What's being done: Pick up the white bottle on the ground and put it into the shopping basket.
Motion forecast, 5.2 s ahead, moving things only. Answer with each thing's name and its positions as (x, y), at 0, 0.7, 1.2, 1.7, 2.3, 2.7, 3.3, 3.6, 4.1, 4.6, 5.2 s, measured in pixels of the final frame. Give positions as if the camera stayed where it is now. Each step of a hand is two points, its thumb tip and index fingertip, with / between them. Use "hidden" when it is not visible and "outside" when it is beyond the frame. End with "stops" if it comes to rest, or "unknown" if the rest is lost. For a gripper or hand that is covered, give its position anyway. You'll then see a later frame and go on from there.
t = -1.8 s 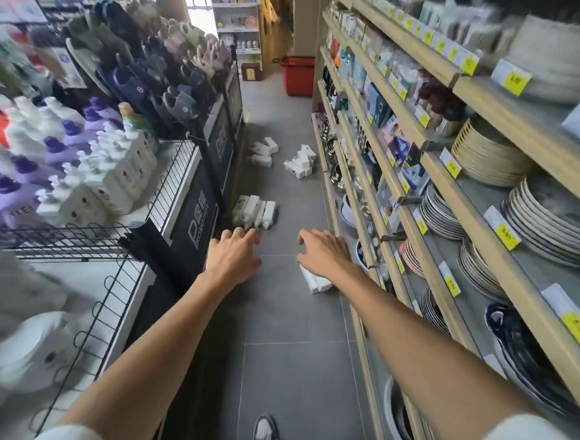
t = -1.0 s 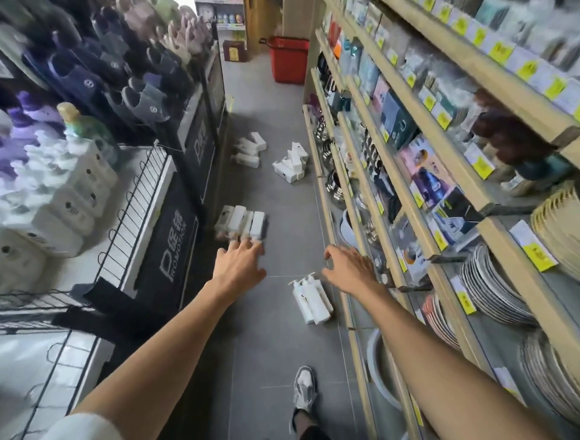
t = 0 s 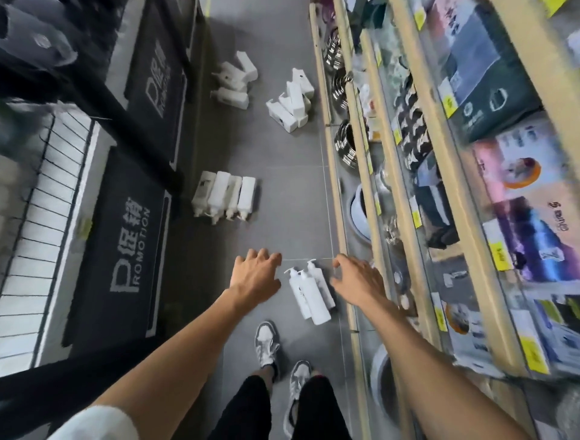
white pump bottle: (299, 295) (299, 295) (299, 295) (297, 296) (305, 297) (301, 295) (256, 258) (235, 243) (214, 253) (166, 299) outside
white pump bottle: (314, 298) (314, 298) (314, 298) (313, 300) (328, 291) (329, 291) (300, 253) (293, 238) (298, 237) (256, 252) (120, 425)
left hand: (277, 279)/(277, 259) (287, 293)/(289, 282) (297, 296)/(294, 288) (301, 289)/(292, 291) (310, 291)/(303, 292) (307, 287)/(293, 287) (266, 252)/(246, 250) (246, 239)/(217, 230) (228, 258)/(188, 242) (180, 300)/(129, 303) outside
right hand: (332, 275)/(335, 265) (323, 285)/(324, 278) (310, 289)/(315, 278) (302, 301)/(317, 285) (317, 293)/(331, 281) (318, 291)/(332, 280) (290, 256)/(305, 242) (277, 242)/(299, 223) (279, 258)/(309, 227) (247, 278)/(260, 235) outside/(86, 424)

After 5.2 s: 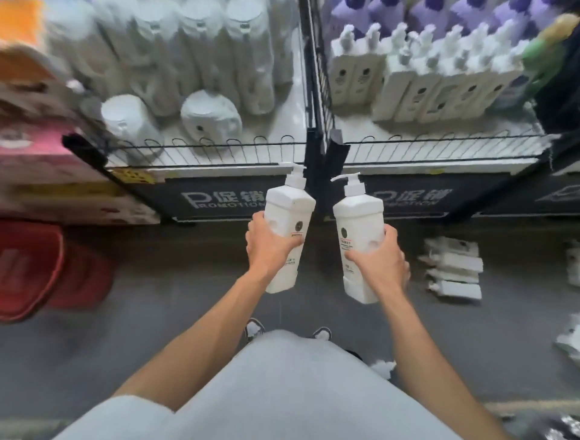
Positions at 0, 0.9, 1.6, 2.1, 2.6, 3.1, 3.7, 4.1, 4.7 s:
white pump bottle: (286, 232) outside outside outside outside outside (51, 284) (56, 285) (59, 285)
white pump bottle: (360, 243) (100, 226) outside outside (1, 243) (39, 245) (78, 257) (75, 260) (72, 263)
left hand: (304, 237)/(272, 217) (1, 285)/outside outside outside outside outside (38, 272)/(30, 290) (46, 276)/(34, 291) (34, 276)/(24, 282)
right hand: (347, 251)/(378, 229) (53, 246)/(63, 207) outside outside outside outside (41, 263)/(47, 253) unknown

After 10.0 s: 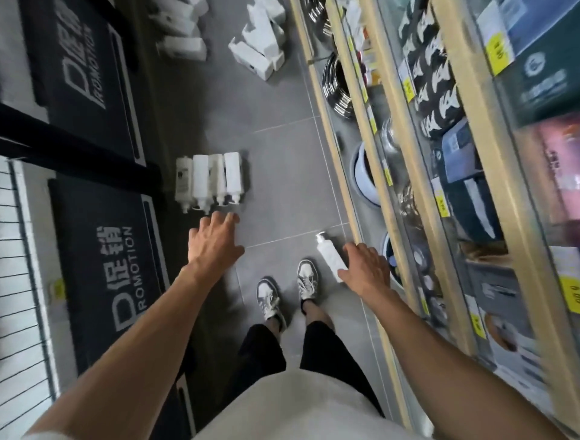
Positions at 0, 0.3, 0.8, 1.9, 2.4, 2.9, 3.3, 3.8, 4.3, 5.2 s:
white pump bottle: (332, 258) (332, 258) (332, 258) (330, 253) (329, 254) (331, 255) (319, 241) (307, 226) (299, 225) (252, 237)
white pump bottle: (234, 176) (234, 176) (234, 176) (235, 174) (253, 204) (258, 211) (260, 223) (248, 223) (221, 238) (138, 248)
left hand: (242, 248)/(235, 216) (234, 225)/(228, 200) (242, 219)/(238, 202) (245, 183)/(228, 173) (259, 217)/(248, 201) (262, 220)/(254, 208) (263, 231)/(257, 218) (255, 232)/(245, 218) (234, 250)/(217, 233) (159, 256)/(128, 236)
right hand: (341, 269)/(345, 248) (329, 247)/(337, 231) (323, 247)/(333, 239) (317, 257)/(331, 247) (317, 256)/(330, 243) (320, 260)/(334, 249) (309, 246)/(323, 235) (299, 229)/(314, 215) (286, 231)/(307, 211) (237, 256)/(265, 210)

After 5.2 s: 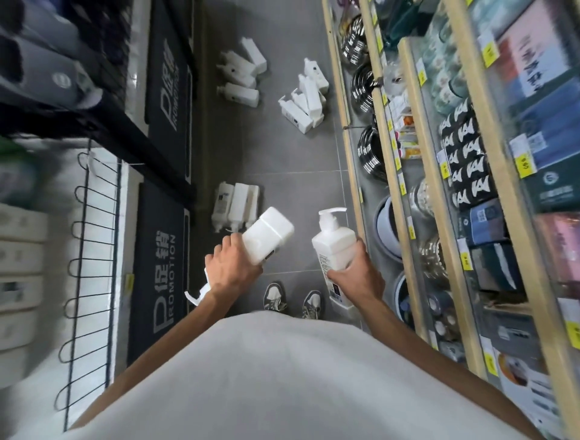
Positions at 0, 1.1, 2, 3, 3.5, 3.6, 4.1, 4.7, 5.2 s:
white pump bottle: (337, 260) (265, 265) outside outside outside outside outside outside outside
white pump bottle: (246, 254) (218, 379) outside outside outside outside outside outside outside
left hand: (263, 263)/(239, 243) (237, 365)/(205, 384) outside outside outside outside outside outside outside
right hand: (326, 273)/(352, 241) (266, 277)/(252, 247) outside outside outside outside outside outside outside

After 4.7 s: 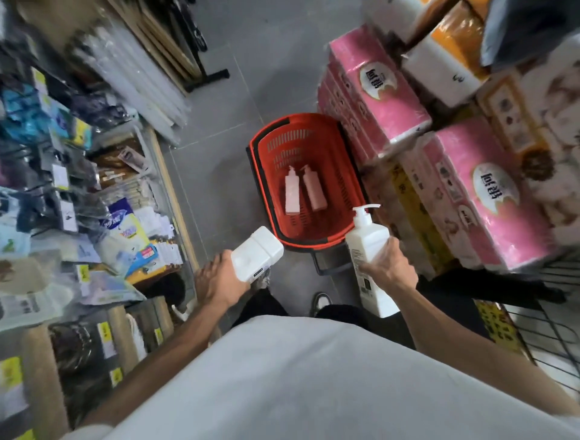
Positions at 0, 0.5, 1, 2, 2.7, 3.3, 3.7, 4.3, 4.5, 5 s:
white pump bottle: (373, 264) (331, 245) (344, 219) (326, 188) (317, 201) (316, 216) (313, 219) stops
white pump bottle: (235, 268) (225, 185) (254, 157) (285, 139) (296, 155) (300, 174) (295, 180) (297, 183) stops
left hand: (248, 282)/(231, 257) (227, 204)/(223, 174) (252, 174)/(257, 146) (275, 144)/(295, 135) (286, 161)/(302, 150) (293, 177)/(306, 171) (287, 184)/(300, 178) (286, 182)/(301, 181) (296, 182)/(308, 181) (319, 176)/(330, 170)
right hand: (357, 266)/(386, 248) (316, 242)/(348, 234) (331, 214)/(362, 210) (317, 180)/(341, 185) (311, 191)/(330, 198) (312, 205)/(326, 216) (313, 206)/(323, 223) (308, 213)/(316, 224) (306, 212)/(315, 218) (331, 196)/(343, 194)

